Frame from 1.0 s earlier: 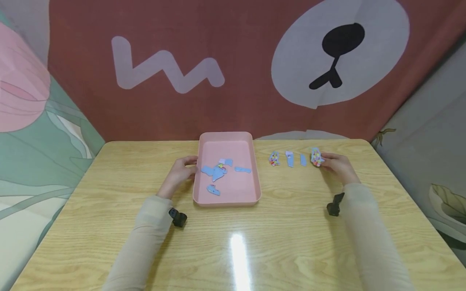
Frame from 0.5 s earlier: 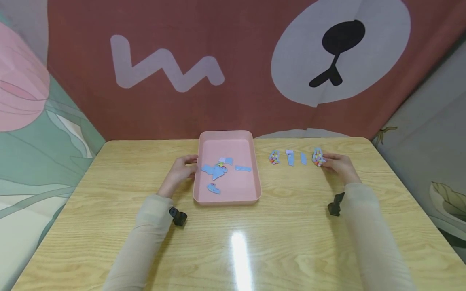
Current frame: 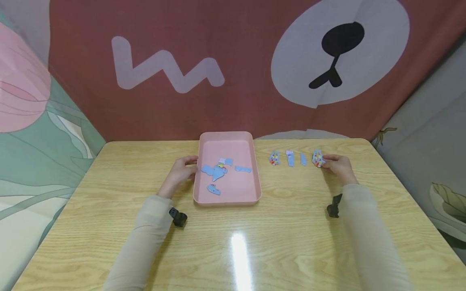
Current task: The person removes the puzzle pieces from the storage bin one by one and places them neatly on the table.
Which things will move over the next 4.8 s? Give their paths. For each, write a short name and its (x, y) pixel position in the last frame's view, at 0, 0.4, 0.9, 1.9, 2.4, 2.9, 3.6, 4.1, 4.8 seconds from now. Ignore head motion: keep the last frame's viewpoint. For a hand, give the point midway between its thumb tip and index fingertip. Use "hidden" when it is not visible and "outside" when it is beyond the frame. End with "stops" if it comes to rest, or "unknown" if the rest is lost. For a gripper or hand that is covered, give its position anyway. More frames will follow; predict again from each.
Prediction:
right hand: (326, 160) (326, 160) (325, 156) (255, 154) (237, 165) (226, 175) (216, 183) (216, 187) (216, 191)

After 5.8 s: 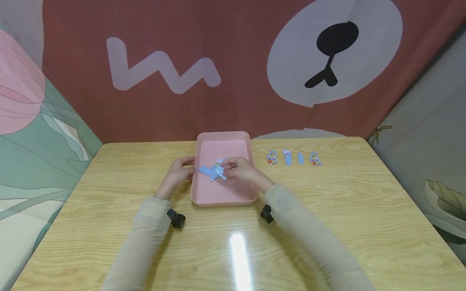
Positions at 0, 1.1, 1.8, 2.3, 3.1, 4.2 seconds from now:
small blue puzzle piece: (221, 172) (259, 151) (283, 149) (299, 147) (313, 149) (328, 156)
right hand: (224, 171) (263, 149) (288, 147) (304, 145) (318, 148) (333, 156)

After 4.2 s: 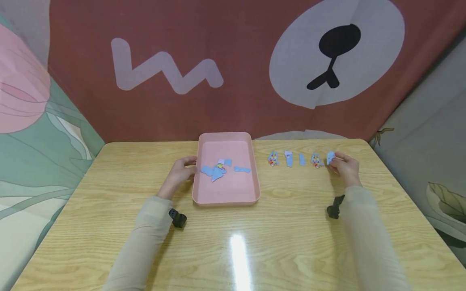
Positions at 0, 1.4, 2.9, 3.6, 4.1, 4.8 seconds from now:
right hand: (334, 157) (333, 160) (337, 161) (315, 149) (275, 150) (247, 157)

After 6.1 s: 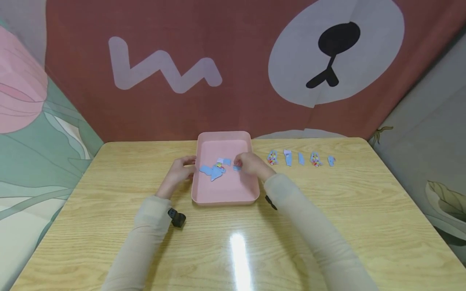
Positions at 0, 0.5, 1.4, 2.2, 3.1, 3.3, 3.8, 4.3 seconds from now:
long narrow blue puzzle piece: (239, 169) (239, 170) (238, 168) (259, 159) (274, 169) (275, 171) stops
right hand: (241, 166) (242, 170) (238, 166) (258, 153) (276, 166) (278, 168) stops

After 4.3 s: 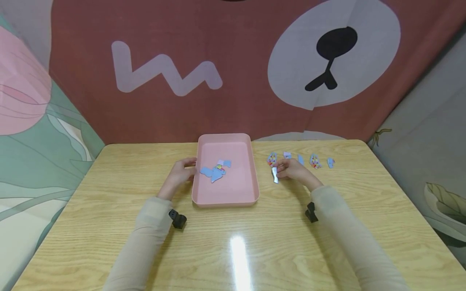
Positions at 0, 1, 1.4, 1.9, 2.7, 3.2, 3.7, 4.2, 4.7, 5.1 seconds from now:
right hand: (278, 172) (279, 170) (269, 157) (245, 159) (225, 170) (221, 169) (218, 171) (214, 176) (215, 176) (218, 173)

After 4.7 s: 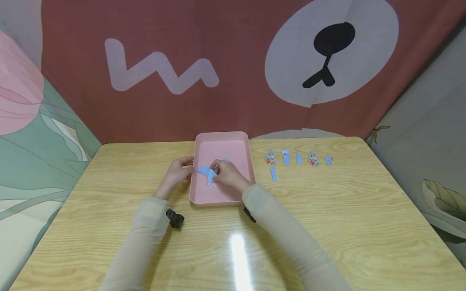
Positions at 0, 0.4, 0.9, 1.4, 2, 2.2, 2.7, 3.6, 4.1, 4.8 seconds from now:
triangular blue puzzle piece: (212, 175) (213, 177) (224, 169) (247, 162) (275, 163) (280, 165) (287, 169) (289, 174) stops
right hand: (213, 175) (216, 172) (228, 164) (252, 155) (280, 157) (285, 159) (292, 165) (292, 168) (292, 168) (281, 154)

